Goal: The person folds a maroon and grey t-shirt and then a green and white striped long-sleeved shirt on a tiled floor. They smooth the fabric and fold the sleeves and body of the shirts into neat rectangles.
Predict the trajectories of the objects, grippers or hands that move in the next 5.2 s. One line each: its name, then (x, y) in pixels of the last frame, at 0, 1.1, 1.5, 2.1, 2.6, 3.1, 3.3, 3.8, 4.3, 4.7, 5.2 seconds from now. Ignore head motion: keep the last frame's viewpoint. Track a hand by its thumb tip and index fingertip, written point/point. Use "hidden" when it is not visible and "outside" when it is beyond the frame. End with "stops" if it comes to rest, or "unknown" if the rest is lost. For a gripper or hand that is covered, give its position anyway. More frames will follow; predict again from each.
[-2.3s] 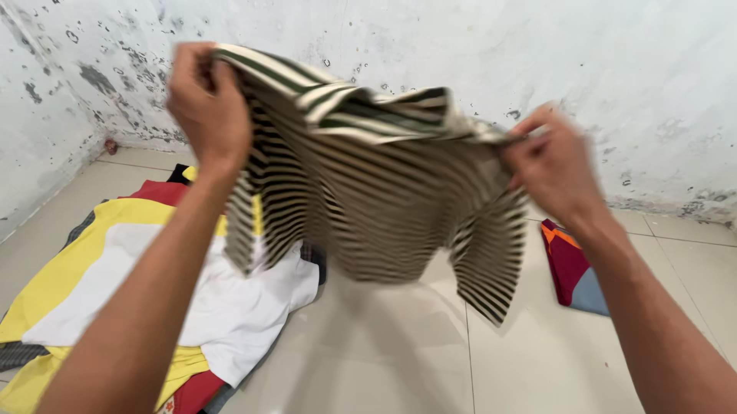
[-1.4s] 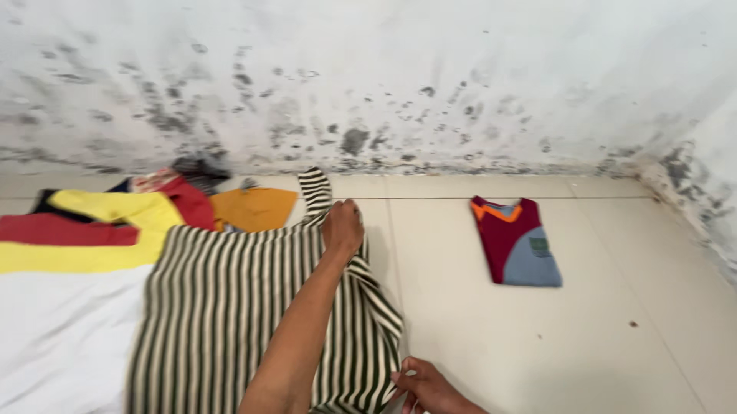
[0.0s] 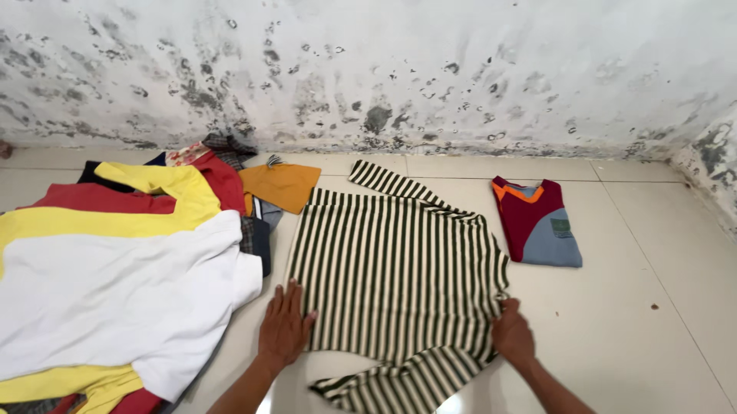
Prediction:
left hand: (313, 310)/(297, 284) (343, 346)/(336, 304) (341, 343)/(335, 301) (342, 343)/(335, 301) (362, 306)/(347, 276) (364, 291)/(351, 261) (366, 291)/(351, 260) (362, 294)/(349, 265) (370, 275)/(353, 245) (404, 267)/(398, 238) (392, 261)/(380, 234)
right hand: (496, 317)/(507, 305) (456, 402)/(454, 396) (462, 408)/(440, 377) outside (514, 296)/(529, 280) (525, 297)/(534, 298) (546, 300)/(558, 292) (443, 305)/(451, 278) (441, 280)/(463, 253) (418, 265)/(425, 238) (443, 263)/(450, 241)

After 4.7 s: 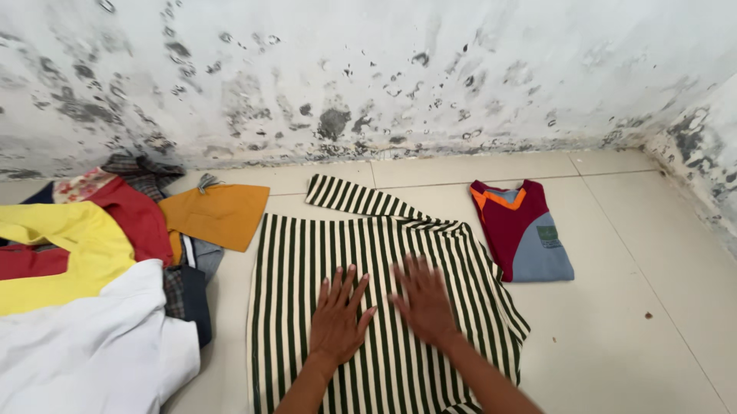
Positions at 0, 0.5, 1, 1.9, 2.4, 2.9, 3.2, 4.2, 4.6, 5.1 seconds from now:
green and white striped long-sleeved shirt: (378, 316) (378, 316) (378, 316) (382, 321) (380, 295) (377, 296) (374, 292) (381, 305) (380, 305) (385, 301)
left hand: (375, 306)/(364, 272) (360, 299)/(343, 267) (316, 342)/(301, 305) (316, 401)/(299, 357) (319, 365)/(302, 325) outside outside (395, 400)/(391, 348) (415, 382)/(402, 368) (357, 328)/(337, 334)
right hand: (391, 296)/(396, 263) (419, 290)/(425, 262) (434, 325)/(440, 292) outside/(444, 381) (427, 379)/(435, 326) outside/(471, 389) (464, 407)/(474, 409) (459, 350)/(460, 367) (449, 340)/(464, 352) (442, 364)/(450, 351)

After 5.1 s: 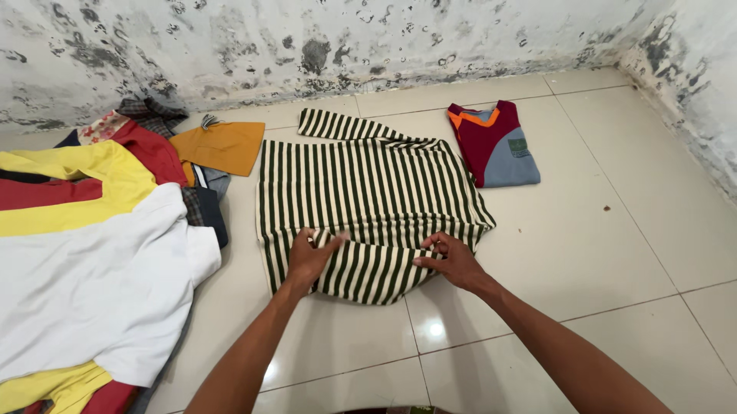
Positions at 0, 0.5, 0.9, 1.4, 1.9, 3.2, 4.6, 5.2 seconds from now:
green and white striped long-sleeved shirt: (366, 213) (361, 225) stops
left hand: (342, 235)/(327, 245) (350, 269)/(345, 264) (310, 290)/(300, 280) (303, 282)/(280, 252) (318, 276)/(299, 249) (306, 267)/(288, 239) (304, 260)/(287, 231) (309, 252)/(289, 227)
right hand: (417, 262)/(426, 253) (410, 305)/(399, 281) (405, 305)/(416, 305) (421, 283)/(441, 245) (397, 280)/(408, 244) (419, 262)/(437, 232) (387, 247)/(393, 216) (427, 235)/(437, 216)

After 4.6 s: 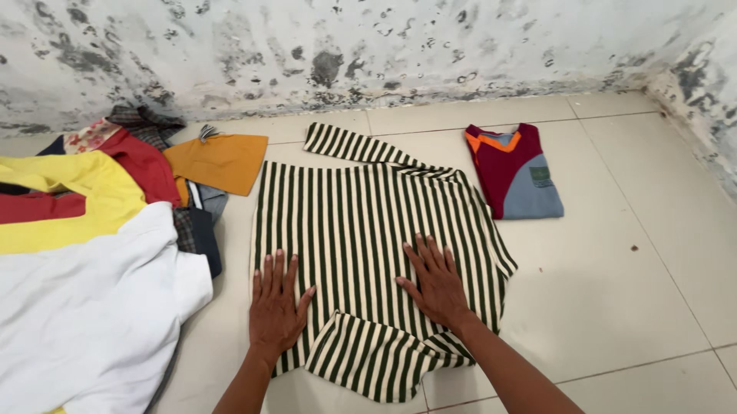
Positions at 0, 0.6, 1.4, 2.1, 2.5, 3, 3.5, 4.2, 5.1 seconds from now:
left hand: (311, 290)/(293, 256) (317, 282)/(296, 252) (351, 278)/(329, 251) (342, 284)/(317, 256) (367, 283)/(348, 250) (317, 261)/(296, 230) (331, 248)/(311, 216) (304, 255)/(286, 226) (318, 330)/(295, 296)
right hand: (401, 278)/(408, 244) (445, 267)/(456, 246) (519, 233)/(522, 229) (651, 292)/(675, 291) (427, 269)/(444, 233) (401, 282)/(415, 247) (404, 282)/(415, 248) (405, 281)/(414, 249) (430, 309)/(439, 283)

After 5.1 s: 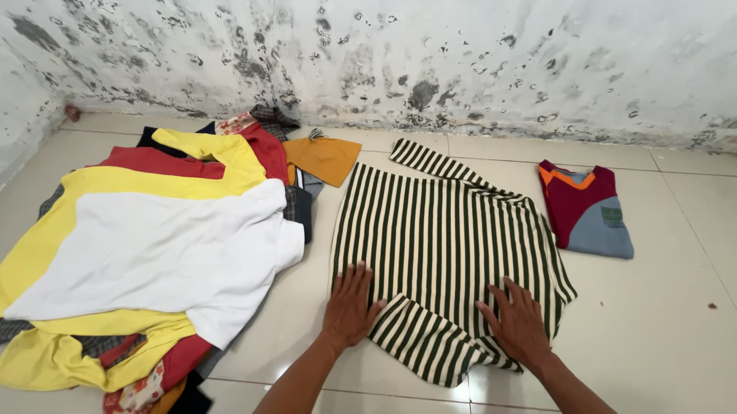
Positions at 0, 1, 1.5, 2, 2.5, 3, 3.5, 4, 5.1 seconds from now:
left hand: (383, 299)/(367, 270) (415, 308)/(409, 301) (438, 287)/(430, 281) (365, 322)/(363, 301) (358, 315)/(349, 297) (361, 316)/(351, 295) (360, 315)/(352, 295) (357, 342)/(357, 306) (334, 321)/(348, 308)
right hand: (483, 306)/(494, 287) (457, 305)/(470, 290) (432, 311)/(433, 314) (527, 273)/(525, 267) (483, 307)/(502, 307) (478, 337)/(490, 307) (506, 295)/(513, 299) (484, 337)/(502, 316) (478, 397)/(474, 341)

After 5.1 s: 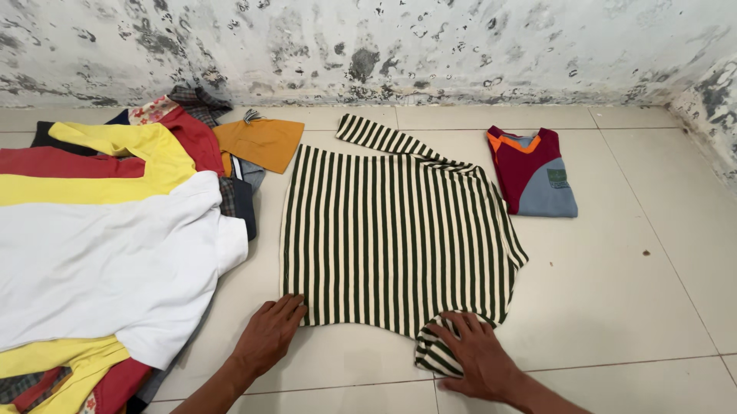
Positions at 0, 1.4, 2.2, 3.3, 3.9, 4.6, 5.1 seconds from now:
green and white striped long-sleeved shirt: (397, 239) (389, 229) stops
left hand: (287, 324)/(301, 308) (295, 243)/(289, 249) (285, 255)/(282, 271) (287, 275)/(276, 277) (285, 276)/(273, 266) (290, 282)/(274, 273) (322, 285)/(308, 254)
right hand: (440, 380)/(433, 324) (450, 231)/(448, 191) (491, 257)/(500, 267) (500, 271)/(509, 284) (497, 271)/(507, 284) (501, 266)/(508, 272) (481, 271)/(492, 249)

